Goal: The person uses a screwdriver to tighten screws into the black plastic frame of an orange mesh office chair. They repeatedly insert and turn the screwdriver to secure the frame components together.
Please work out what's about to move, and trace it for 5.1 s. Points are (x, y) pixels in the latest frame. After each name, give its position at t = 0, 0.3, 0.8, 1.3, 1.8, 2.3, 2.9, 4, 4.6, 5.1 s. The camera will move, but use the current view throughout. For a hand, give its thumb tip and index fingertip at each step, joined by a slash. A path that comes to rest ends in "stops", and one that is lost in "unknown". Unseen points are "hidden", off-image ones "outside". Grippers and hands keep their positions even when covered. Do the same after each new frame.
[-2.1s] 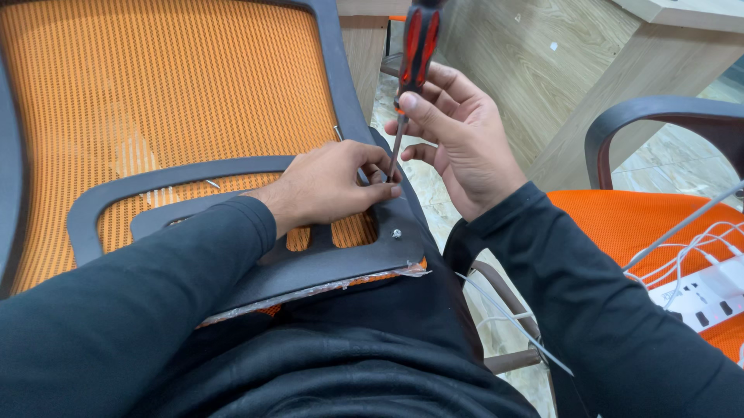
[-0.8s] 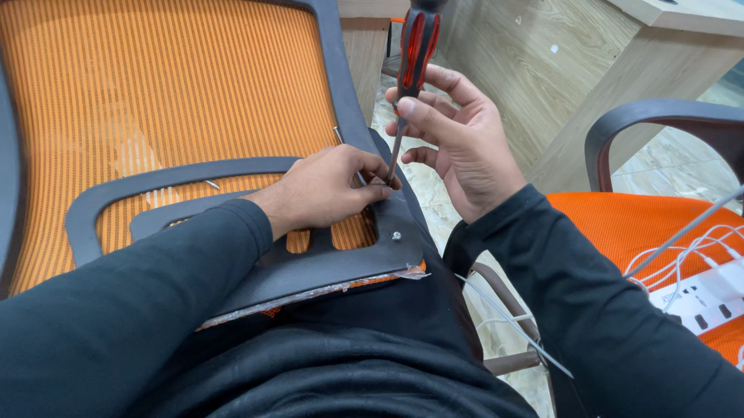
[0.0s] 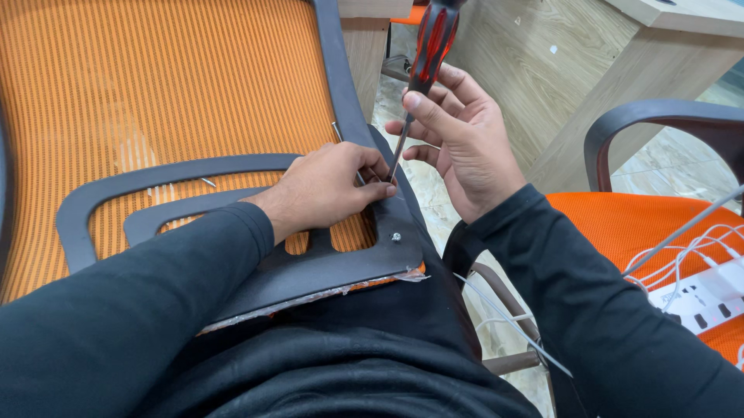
red and black screwdriver: (421, 81) (425, 80) (443, 85) (415, 80) (411, 80) (414, 87) (438, 75) (424, 84) (420, 87) (435, 86)
right hand: (410, 98)/(417, 71) (414, 99)/(427, 63) (418, 101)/(428, 60) (416, 103)/(419, 65) (424, 92)/(421, 67) (408, 109)/(407, 70) (435, 88)/(438, 60) (419, 102)/(428, 60) (408, 108)/(411, 65) (410, 106)/(418, 58)

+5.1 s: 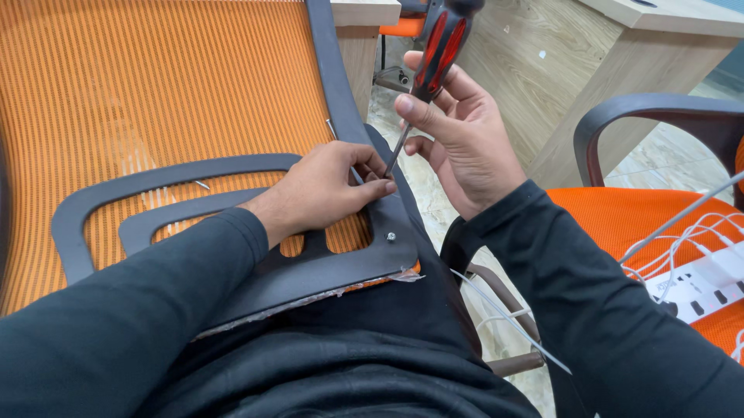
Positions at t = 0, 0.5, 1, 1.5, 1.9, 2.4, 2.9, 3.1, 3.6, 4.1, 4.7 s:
red and black screwdriver: (424, 88) (409, 88) (407, 83) (407, 84) (410, 87) (413, 83) (421, 89) (407, 86) (400, 83) (400, 82) (411, 80)
right hand: (400, 108)/(407, 60) (406, 101)/(412, 73) (407, 102)/(411, 68) (407, 101)/(411, 64) (412, 102)/(417, 62) (408, 101)/(413, 69) (404, 103)/(407, 63) (410, 105)/(411, 62) (411, 100)/(411, 63) (409, 104)/(412, 70) (414, 97)/(418, 64)

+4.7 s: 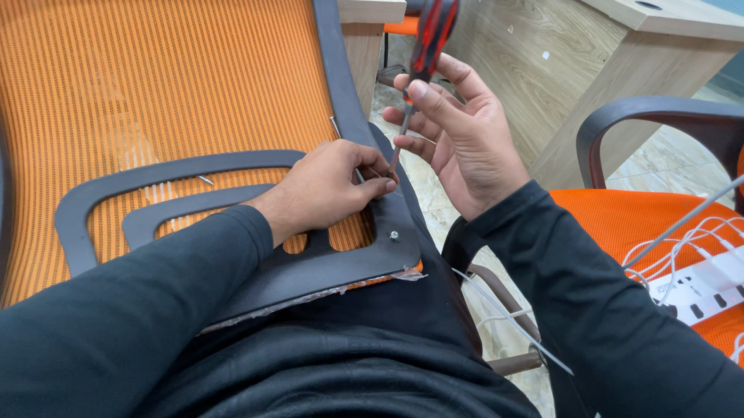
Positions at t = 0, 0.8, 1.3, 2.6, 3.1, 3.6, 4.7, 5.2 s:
red and black screwdriver: (418, 77) (418, 82) (420, 80) (424, 84) (419, 78) (429, 91) (444, 84) (433, 80)
right hand: (421, 94)/(426, 61) (413, 98)/(421, 64) (415, 95)/(420, 59) (414, 99)/(427, 56) (422, 92)/(427, 52) (434, 81)/(434, 56) (464, 66)/(465, 41) (437, 77)/(444, 37)

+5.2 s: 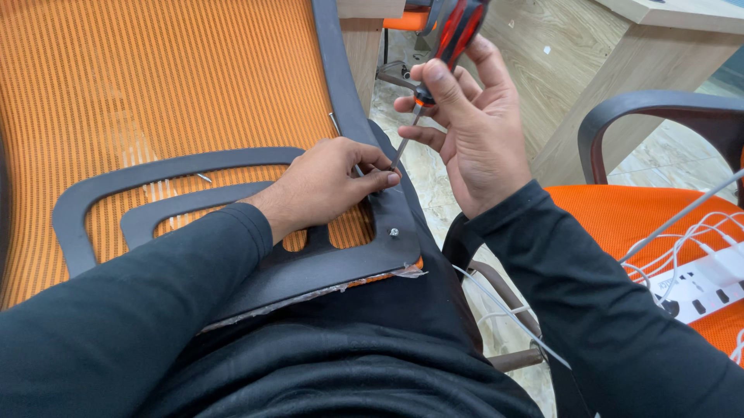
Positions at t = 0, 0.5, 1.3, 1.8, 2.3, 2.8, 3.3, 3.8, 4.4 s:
red and black screwdriver: (432, 77) (421, 77) (424, 81) (419, 80) (415, 81) (418, 79) (430, 72) (441, 98) (443, 109)
small silver screw: hidden hidden hidden hidden (389, 175) (388, 180) (387, 174) (369, 140) hidden
left hand: (398, 180)/(390, 175) (393, 180)/(389, 176) (396, 183)/(384, 179) (396, 188)/(387, 179) (393, 195)/(382, 177) (395, 194)/(378, 178) (399, 187)/(373, 182) (375, 149)/(386, 140) (422, 231)/(376, 213)
right hand: (436, 73)/(443, 33) (416, 92)/(427, 47) (413, 89)/(425, 62) (419, 86)/(425, 57) (407, 93)/(420, 51) (410, 95)/(425, 58) (437, 78)/(446, 36) (441, 105)/(444, 89) (442, 112)/(447, 95)

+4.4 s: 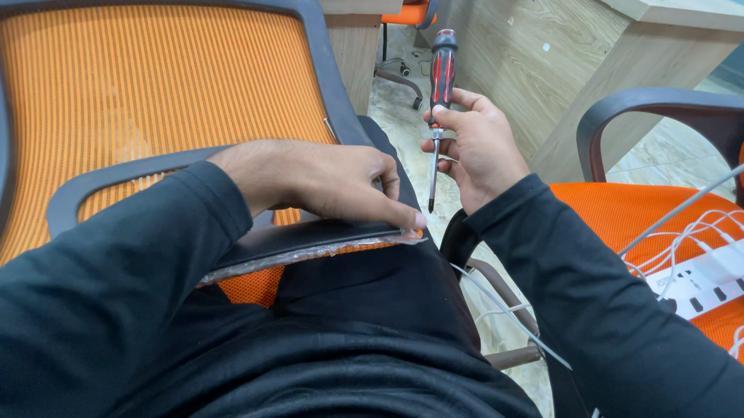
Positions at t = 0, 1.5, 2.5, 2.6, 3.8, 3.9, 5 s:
red and black screwdriver: (439, 107) (428, 77) (420, 77) (414, 81) (406, 84) (405, 85) (400, 93)
small silver screw: hidden (372, 179) (364, 183) (363, 182) (357, 187) (359, 189) hidden
left hand: (419, 229)/(373, 212) (401, 211)/(394, 205) (400, 217)/(398, 212) (395, 216)/(400, 212) (394, 222)/(386, 217) (394, 222)/(401, 213) (389, 222)/(396, 222)
right hand: (438, 109)/(443, 92) (437, 84)/(439, 42) (426, 87)/(435, 40) (422, 92)/(429, 42) (419, 96)/(415, 41) (420, 96)/(414, 42) (417, 97)/(405, 51)

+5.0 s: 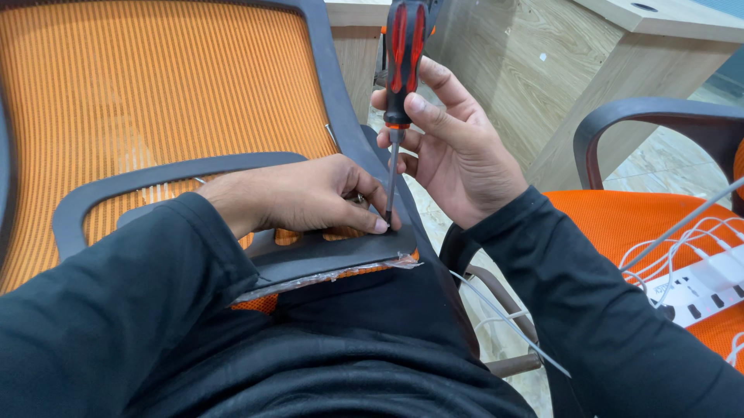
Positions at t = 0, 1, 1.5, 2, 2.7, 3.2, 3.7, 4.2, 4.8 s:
left hand: (388, 229)/(395, 228) (397, 240)/(391, 233) (389, 234)/(383, 229) (397, 233)/(394, 228) (385, 230)/(394, 229) (397, 236)/(383, 228) (402, 241)/(376, 232) (390, 231)/(397, 230) (396, 237)/(393, 229)
right hand: (416, 106)/(404, 59) (404, 114)/(394, 70) (409, 114)/(395, 72) (411, 102)/(396, 65) (410, 101)/(394, 61) (401, 113)/(389, 76) (403, 116)/(398, 75) (410, 101)/(394, 61) (403, 108)/(394, 71)

